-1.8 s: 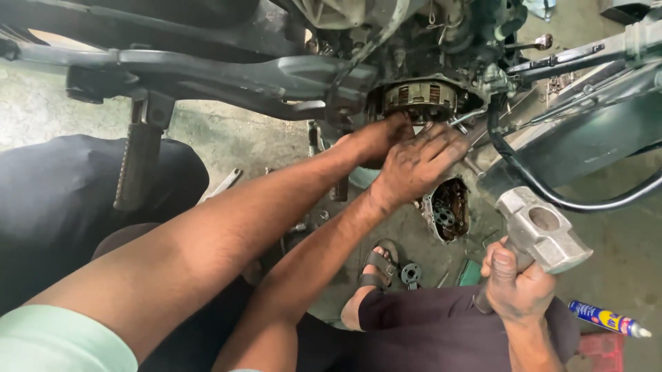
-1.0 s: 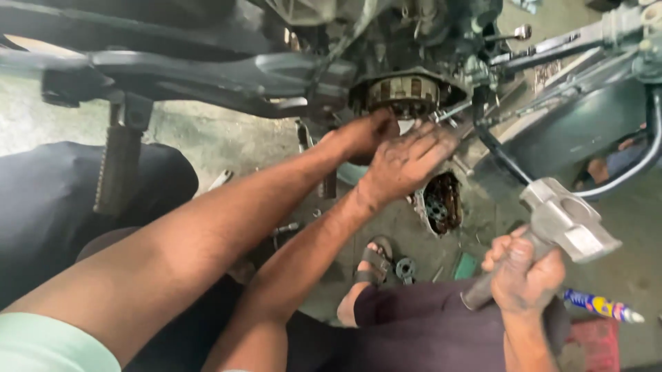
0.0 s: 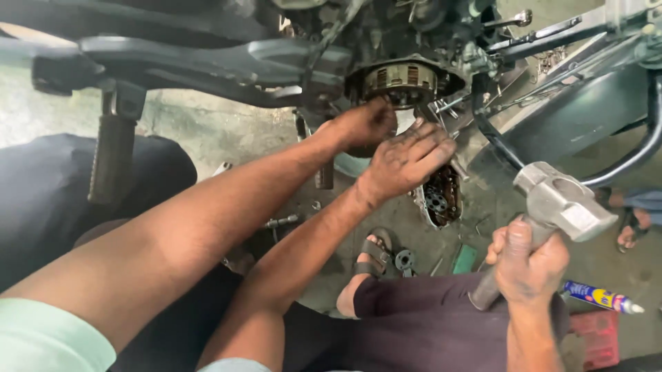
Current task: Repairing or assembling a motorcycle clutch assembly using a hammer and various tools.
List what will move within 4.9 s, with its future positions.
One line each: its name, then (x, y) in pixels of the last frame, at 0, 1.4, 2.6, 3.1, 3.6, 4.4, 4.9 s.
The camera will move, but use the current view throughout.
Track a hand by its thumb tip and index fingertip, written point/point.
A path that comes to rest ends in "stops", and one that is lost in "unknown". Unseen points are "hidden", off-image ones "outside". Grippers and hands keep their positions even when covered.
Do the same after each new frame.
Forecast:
steel sledge hammer: (546, 219) (585, 240) (552, 227) (523, 229) (502, 202) (527, 227) (505, 210)
left hand: (438, 151)/(448, 142) (439, 148)/(452, 132) (441, 160)/(457, 148) (431, 147)/(448, 132) (429, 147)/(445, 129) (429, 146)/(443, 133) (425, 142)/(443, 128)
right hand: (519, 222)/(514, 228) (561, 258)/(544, 244) (531, 230)/(515, 235) (511, 240)/(492, 243) (477, 218)/(490, 218) (506, 238)/(511, 227) (470, 213)/(478, 221)

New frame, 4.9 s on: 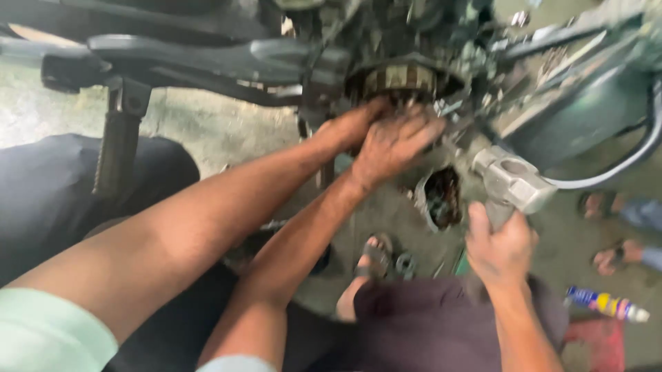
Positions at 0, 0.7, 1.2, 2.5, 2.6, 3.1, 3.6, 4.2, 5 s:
steel sledge hammer: (505, 198) (490, 206) (506, 213) (487, 199) (501, 188) (502, 203) (549, 230) (548, 217) (515, 204)
thin steel punch: (441, 141) (439, 133) (441, 125) (440, 136) (444, 124) (439, 131) (438, 130) (432, 156) (459, 141)
left hand: (425, 131)/(442, 116) (426, 130)/(440, 116) (418, 139)/(441, 115) (420, 131)/(445, 109) (426, 133)/(445, 113) (422, 130)/(439, 117) (414, 130)/(437, 115) (427, 172)/(435, 151) (445, 143)/(459, 126)
right hand: (469, 202)/(477, 210) (474, 218)/(473, 208) (457, 222)/(465, 208) (465, 202)/(477, 195) (476, 192)/(482, 197) (481, 214)/(486, 202) (514, 244)/(516, 219) (529, 224)/(516, 209) (500, 212)/(501, 197)

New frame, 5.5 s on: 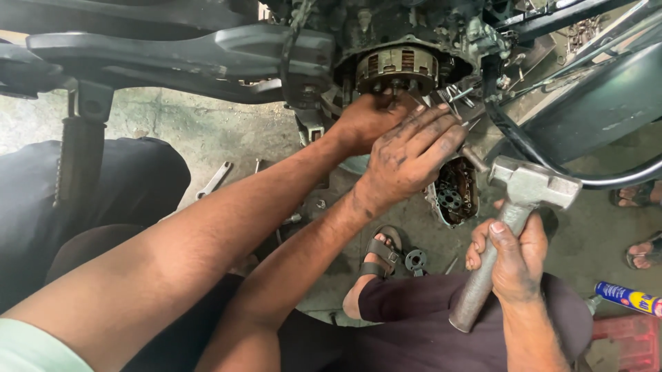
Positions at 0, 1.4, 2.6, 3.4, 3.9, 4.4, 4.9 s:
steel sledge hammer: (517, 210) (525, 213) (502, 213) (512, 210) (575, 261) (581, 250) (620, 232)
thin steel punch: (459, 147) (479, 173) (452, 142) (454, 138) (456, 141) (471, 177) (506, 196)
left hand: (444, 147)/(461, 128) (465, 173)/(484, 158) (434, 141)/(456, 126) (430, 143)/(454, 121) (429, 141)/(455, 122) (461, 165)/(482, 152) (489, 207)/(526, 186)
right hand: (497, 223)/(500, 204) (502, 227)/(506, 208) (481, 230)/(484, 209) (476, 225)/(490, 199) (523, 260)/(530, 224) (544, 260)/(535, 245) (551, 216)/(553, 221)

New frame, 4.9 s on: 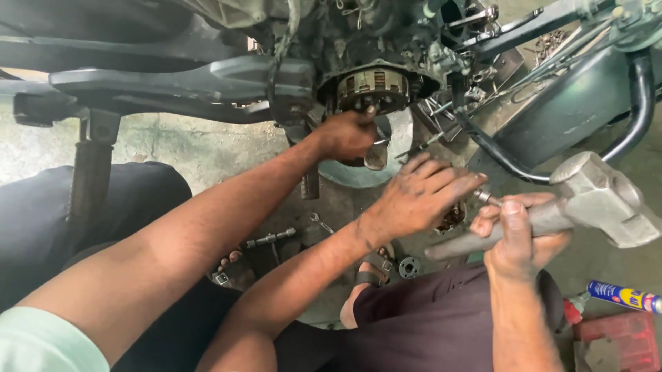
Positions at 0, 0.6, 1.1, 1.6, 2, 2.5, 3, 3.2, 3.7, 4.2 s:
steel sledge hammer: (571, 212) (535, 178) (502, 161) (474, 197) (479, 199) (485, 208) (570, 266) (586, 277) (570, 256) (530, 243)
thin steel punch: (471, 189) (451, 162) (432, 147) (425, 147) (425, 142) (419, 148) hidden hidden hidden (439, 183)
left hand: (457, 200)/(484, 177) (440, 172)/(461, 138) (418, 156)/(430, 134) (412, 152)/(423, 134) (406, 147)/(422, 129) (399, 132)/(411, 113) (376, 217)/(376, 204) (374, 253)/(369, 240) (373, 255)/(371, 247) (440, 199)/(439, 179)
right hand: (511, 203)/(516, 209) (487, 176)/(490, 177) (462, 162)/(461, 164) (461, 207)/(461, 186) (446, 209)/(452, 214) (464, 217)/(469, 220) (557, 276)/(544, 274) (581, 281)/(556, 280) (548, 258)/(537, 258) (505, 247)/(500, 246)

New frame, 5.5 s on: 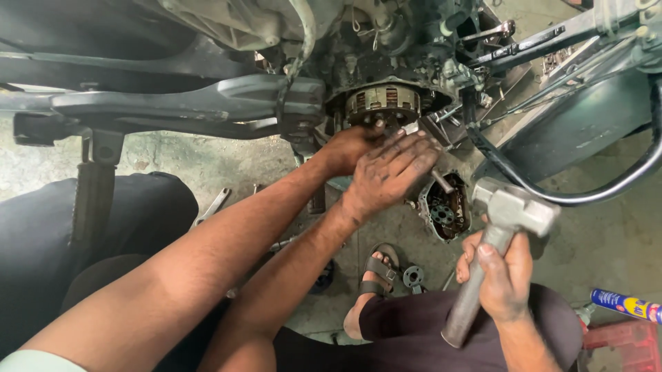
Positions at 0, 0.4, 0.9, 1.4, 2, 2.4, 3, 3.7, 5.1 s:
steel sledge hammer: (501, 229) (495, 237) (506, 195) (496, 183) (530, 232) (540, 277) (496, 229) (540, 275) (494, 227)
thin steel punch: (430, 170) (436, 176) (438, 167) (431, 161) (428, 165) (428, 161) (425, 161) stops
left hand: (420, 166)/(435, 153) (425, 169)/(444, 156) (429, 177)/(454, 151) (419, 165)/(431, 147) (414, 162)/(429, 148) (408, 158)/(426, 142) (409, 156)/(424, 143) (403, 154)/(422, 140) (401, 155)/(419, 141)
right hand: (486, 244)/(486, 219) (466, 246)/(470, 235) (463, 192)/(471, 184) (453, 182)/(459, 176) (503, 258)/(507, 238) (452, 224)/(454, 228) (472, 242)/(467, 240) (481, 259)/(480, 248) (466, 239)/(467, 231)

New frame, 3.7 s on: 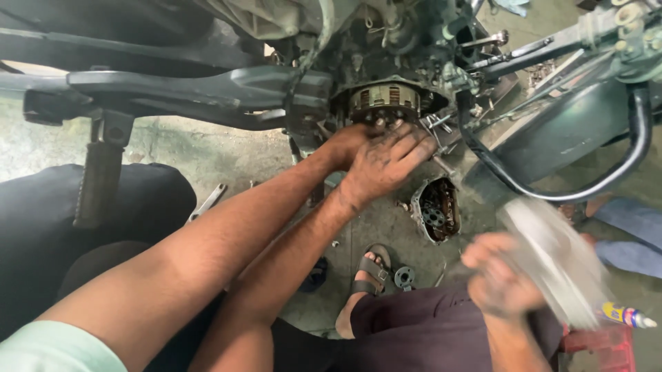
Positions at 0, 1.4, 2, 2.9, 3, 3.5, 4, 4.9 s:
steel sledge hammer: (543, 263) (498, 220) (553, 250) (473, 211) (485, 213) (555, 258) (522, 237) (546, 242)
thin steel punch: (431, 155) (430, 153) (430, 162) (429, 152) (428, 154) (426, 167) (455, 202) (459, 212)
left hand: (411, 150)/(430, 136) (409, 151)/(427, 137) (417, 160)/(434, 148) (408, 158)/(431, 139) (408, 153)/(430, 138) (392, 152)/(402, 145) (385, 126)/(375, 132) (381, 135)/(365, 129)
right hand: (487, 249)/(485, 239) (471, 231)/(472, 224) (530, 258)/(518, 241) (453, 221)/(455, 218) (460, 221)/(465, 213) (528, 262)/(522, 240) (489, 239)/(492, 235) (512, 234)/(513, 236)

